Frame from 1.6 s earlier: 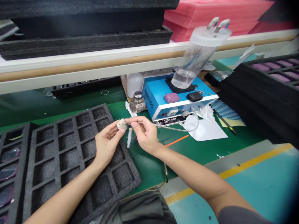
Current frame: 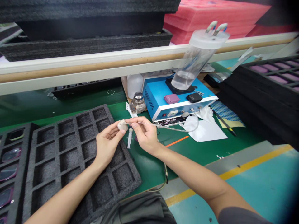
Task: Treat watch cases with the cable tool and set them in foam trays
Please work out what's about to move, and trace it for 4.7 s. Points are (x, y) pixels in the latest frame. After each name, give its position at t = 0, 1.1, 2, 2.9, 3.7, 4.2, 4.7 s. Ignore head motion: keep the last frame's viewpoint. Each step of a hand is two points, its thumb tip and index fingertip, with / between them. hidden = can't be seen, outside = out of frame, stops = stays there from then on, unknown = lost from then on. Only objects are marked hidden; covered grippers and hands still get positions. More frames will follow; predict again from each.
metal-tipped cable tool: (132, 123) (132, 123) (141, 117) (133, 125) stops
cream watch case: (122, 125) (122, 125) hidden (98, 114) stops
right hand: (133, 123)/(129, 122) (132, 123)/(129, 122) (146, 117)/(143, 115) (136, 125)/(132, 124) stops

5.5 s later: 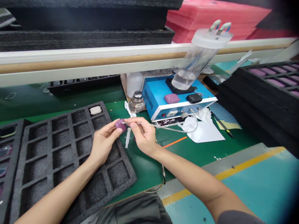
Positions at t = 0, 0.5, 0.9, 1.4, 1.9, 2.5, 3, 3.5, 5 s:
metal-tipped cable tool: (131, 123) (128, 126) (128, 126) (130, 124) (130, 124) (134, 123) (140, 119) (140, 118) (131, 122)
purple watch case: (121, 125) (119, 128) (119, 128) (120, 126) (120, 126) (100, 120) (98, 123) stops
purple watch case: (138, 140) (138, 140) (138, 140) (138, 140) (138, 140) (138, 140) (138, 140) (126, 127) (122, 125)
left hand: (124, 129)/(121, 119) (124, 131)/(122, 122) (124, 131)/(122, 122) (124, 129)/(121, 120) (124, 129)/(121, 120) (102, 122)/(104, 114) (131, 139)/(134, 135) (128, 130)/(128, 122) (124, 129)/(122, 119)
right hand: (132, 124)/(127, 123) (131, 127)/(128, 125) (131, 127)/(128, 124) (131, 125)/(126, 123) (131, 125)/(127, 123) (136, 125)/(131, 123) (146, 119)/(141, 117) (144, 119)/(139, 117) (133, 123)/(128, 121)

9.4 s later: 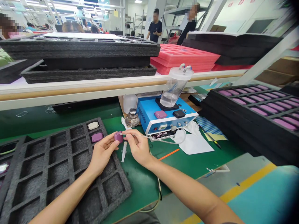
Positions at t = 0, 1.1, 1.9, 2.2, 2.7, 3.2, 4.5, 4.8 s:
metal-tipped cable tool: (128, 134) (128, 135) (131, 132) (128, 130) (126, 133) (127, 140) (134, 149) (134, 149)
purple watch case: (119, 138) (119, 138) (108, 145) (104, 148) hidden hidden (117, 157) (117, 157)
black foam tray of watch cases: (7, 171) (7, 171) (7, 171) (7, 171) (7, 171) (7, 171) outside outside
right hand: (127, 135)/(123, 134) (127, 135)/(123, 134) (133, 133)/(128, 133) (129, 131)/(124, 131) (127, 132)/(122, 133) (128, 141)/(126, 139) (110, 171)/(108, 160) outside

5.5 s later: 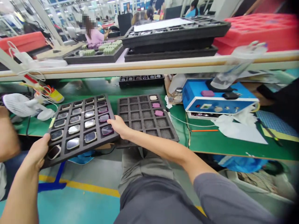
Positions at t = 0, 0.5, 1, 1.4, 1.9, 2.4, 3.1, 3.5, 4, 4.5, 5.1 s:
metal-tipped cable tool: (169, 114) (169, 114) (169, 114) (169, 114) (172, 115) (180, 101) (171, 95) (173, 97) stops
black foam tray of watch cases: (80, 126) (140, 122) (148, 117) stops
cream watch case: (65, 107) (119, 100) (123, 99) (123, 99) (123, 99) (123, 99) (127, 102) (152, 94) (162, 93) (164, 92) (165, 90)
left hand: (52, 132)/(59, 135) (114, 126)/(115, 130) (117, 105)/(117, 106) (124, 102)/(125, 99) (149, 93)/(144, 95) (146, 91)/(143, 94) (128, 104)/(130, 104) (149, 95)/(151, 94) (164, 93)/(161, 90) (166, 94)/(162, 93) (166, 93)/(162, 93)
right hand: (108, 121)/(106, 120) (168, 124)/(164, 120) (197, 127)/(193, 128) (200, 111)/(197, 112) (178, 109)/(175, 109) (194, 99)/(191, 101) (170, 93)/(170, 93) (177, 91)/(175, 92) (180, 91)/(176, 92) (176, 92)/(174, 92) (176, 93)/(174, 92)

